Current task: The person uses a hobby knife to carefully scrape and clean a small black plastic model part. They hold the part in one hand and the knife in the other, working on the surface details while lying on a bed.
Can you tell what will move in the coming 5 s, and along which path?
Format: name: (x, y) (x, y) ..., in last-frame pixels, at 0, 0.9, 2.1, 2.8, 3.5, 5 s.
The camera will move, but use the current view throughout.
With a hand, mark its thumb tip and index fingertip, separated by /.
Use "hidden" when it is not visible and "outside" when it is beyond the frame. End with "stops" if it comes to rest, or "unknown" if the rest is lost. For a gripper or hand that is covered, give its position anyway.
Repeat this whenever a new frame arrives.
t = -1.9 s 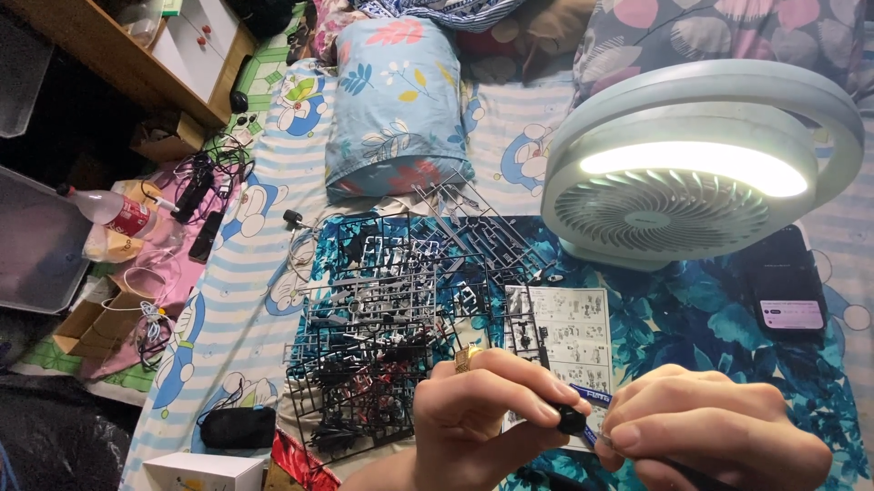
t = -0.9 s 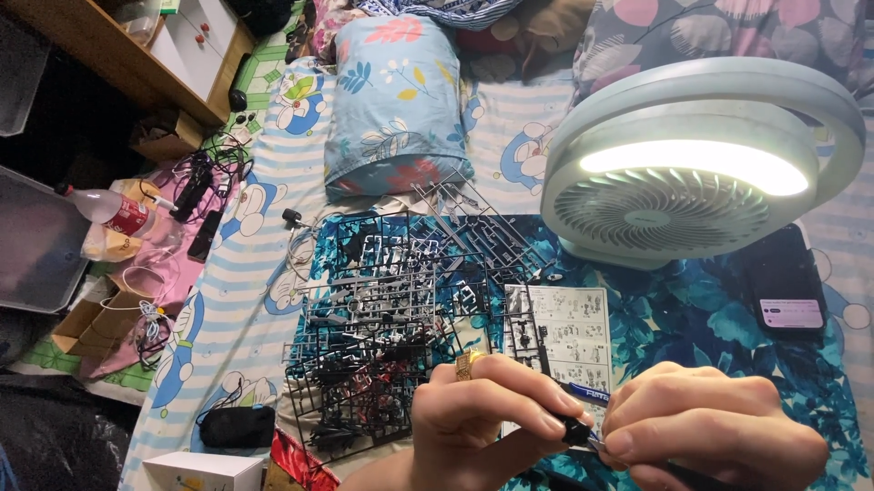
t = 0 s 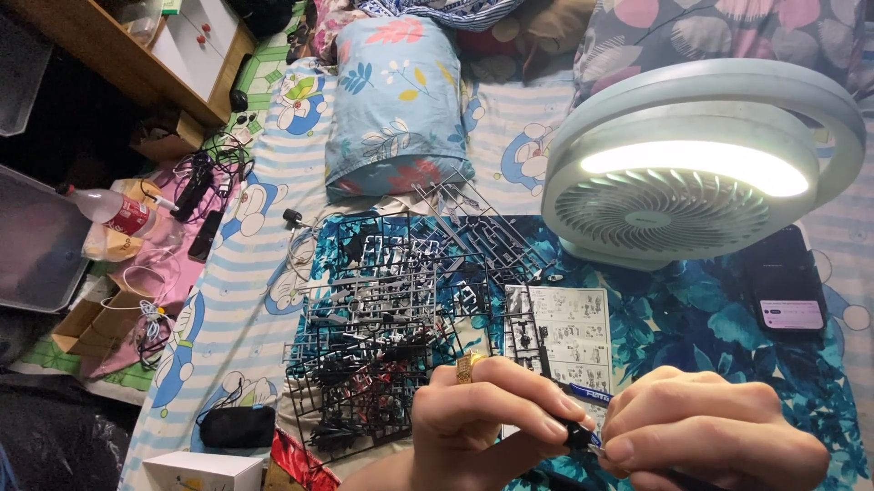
small black plastic model part: (578, 436) (577, 435) (573, 416) (576, 415) (588, 447) (580, 439)
black-handled hobby knife: (683, 479) (686, 477) hidden (644, 416) hidden (667, 469)
left hand: (566, 448)/(548, 438) (565, 445)/(549, 436) (566, 431)/(555, 415) (566, 432)/(556, 409) (580, 458)/(565, 434) (550, 437)/(573, 407)
right hand: (619, 479)/(616, 458) (637, 479)/(628, 451) (641, 481)/(615, 453) (585, 445)/(594, 427) (673, 463)/(656, 439) (610, 469)/(617, 430)

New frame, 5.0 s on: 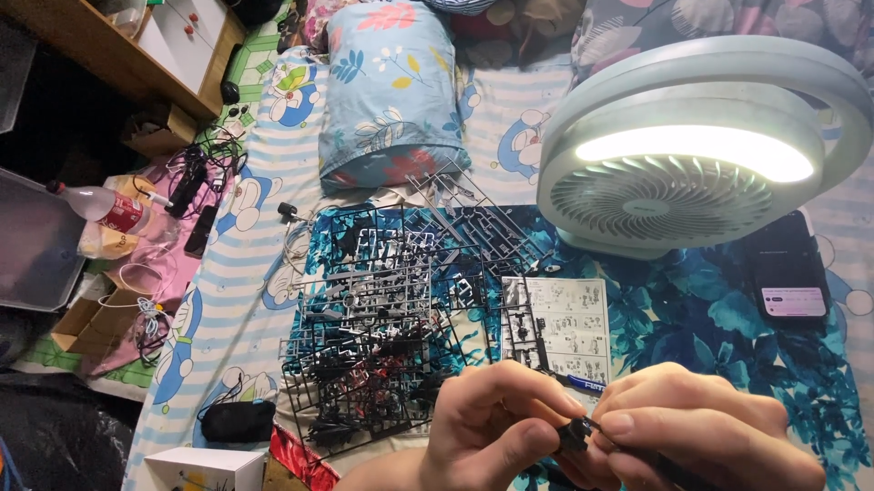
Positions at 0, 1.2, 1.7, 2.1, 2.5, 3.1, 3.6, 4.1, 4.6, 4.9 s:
small black plastic model part: (575, 435) (578, 436) (580, 440) (580, 439) (581, 442) (583, 452) (580, 448) (576, 449) (580, 457) (580, 459)
black-handled hobby knife: (662, 465) (668, 472) (669, 474) (667, 472) (667, 471) (682, 475) (690, 474) (683, 477) stops
left hand: (545, 433)/(568, 403) (549, 437)/(571, 409) (554, 440)/(571, 412) (554, 441)/(572, 412) (557, 441)/(574, 418) (558, 448)/(578, 432) (549, 442)/(573, 424) (549, 446)/(572, 423) (552, 450)/(576, 433) (553, 452)/(574, 433)
right hand: (604, 465)/(611, 426) (602, 468)/(603, 433) (601, 467)/(603, 434) (601, 466)/(603, 434) (604, 464)/(604, 435) (624, 473)/(605, 441) (631, 469)/(615, 441) (618, 476)/(608, 446) (621, 480)/(609, 457) (642, 480)/(624, 468)

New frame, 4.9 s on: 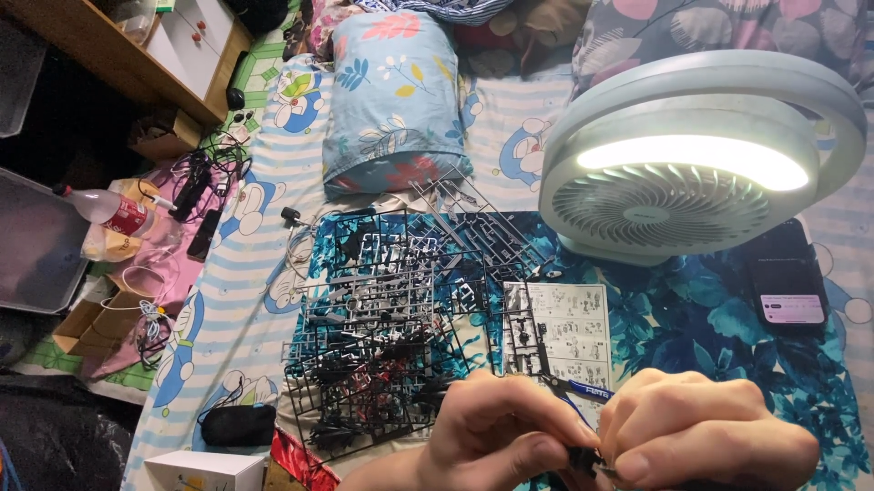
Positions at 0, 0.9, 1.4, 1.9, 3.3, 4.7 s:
small black plastic model part: (583, 460) (560, 447) (561, 447) (561, 442) (556, 435) (556, 434)
left hand: (556, 452)/(577, 434) (560, 465)/(561, 438) (561, 466)/(562, 440) (558, 459)/(559, 433) (556, 457)/(558, 427) (555, 455)/(557, 425)
right hand: (645, 480)/(627, 468) (626, 485)/(616, 468) (615, 486)/(611, 463) (614, 483)/(611, 462) (610, 478)/(607, 458) (604, 480)/(602, 453)

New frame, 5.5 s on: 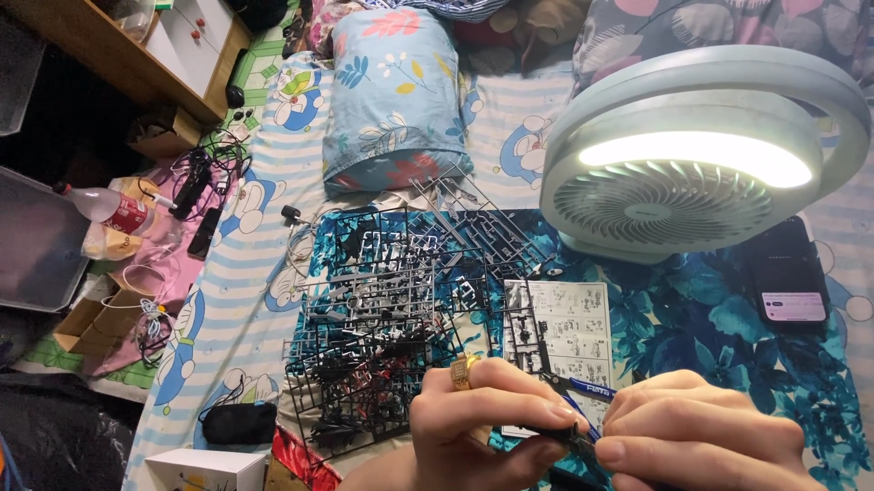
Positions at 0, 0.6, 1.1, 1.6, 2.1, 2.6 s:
small black plastic model part: (560, 434) (577, 435) (569, 437) (566, 439) (575, 442) (569, 437)
black-handled hobby knife: (662, 484) hidden hidden hidden (746, 435) (720, 479)
left hand: (565, 450)/(560, 423) (570, 443)/(559, 426) (567, 444)/(554, 426) (568, 442)/(545, 426) (581, 444)/(556, 433) (569, 437)/(535, 419)
right hand: (603, 480)/(599, 451) (603, 482)/(601, 456) (613, 484)/(607, 451) (622, 489)/(601, 465) (731, 486)/(711, 454) (651, 470)/(633, 432)

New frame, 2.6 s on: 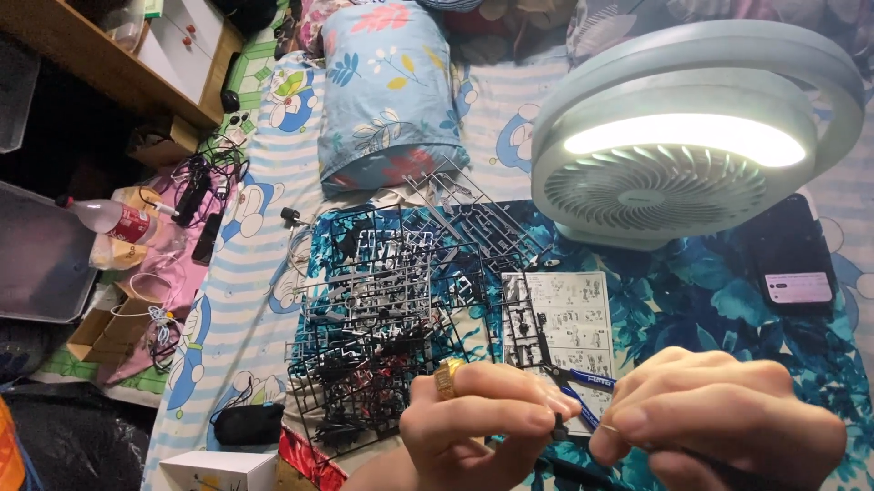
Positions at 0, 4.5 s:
small black plastic model part: (559, 428) (532, 414)
left hand: (560, 428)/(523, 412) (539, 429)/(524, 403)
right hand: (642, 458)/(624, 421) outside

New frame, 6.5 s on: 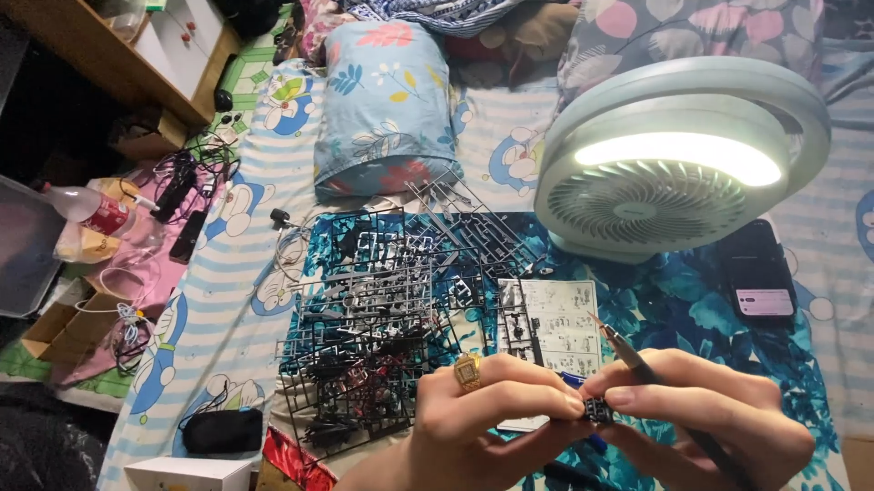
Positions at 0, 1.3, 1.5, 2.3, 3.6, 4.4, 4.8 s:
small black plastic model part: (597, 409) (596, 419) (599, 401) (607, 358) (505, 405) (527, 398) (531, 393)
black-handled hobby knife: (669, 398) (664, 380) (654, 364) (656, 337) (542, 407) (582, 405) (589, 403)
teal floral tablecloth: (594, 329) (594, 329) (594, 329) (554, 341) (570, 337) (577, 364) (575, 363)
left hand: (580, 428)/(571, 409) (581, 453)/(566, 419) (547, 445)/(534, 404) (284, 467)/(264, 453) outside outside outside
right hand: (602, 441)/(609, 400) (627, 446)/(622, 394) (632, 424)/(617, 374) (635, 375)/(628, 330) (500, 421)/(492, 405) (533, 410)/(525, 395) (542, 409)/(536, 383)

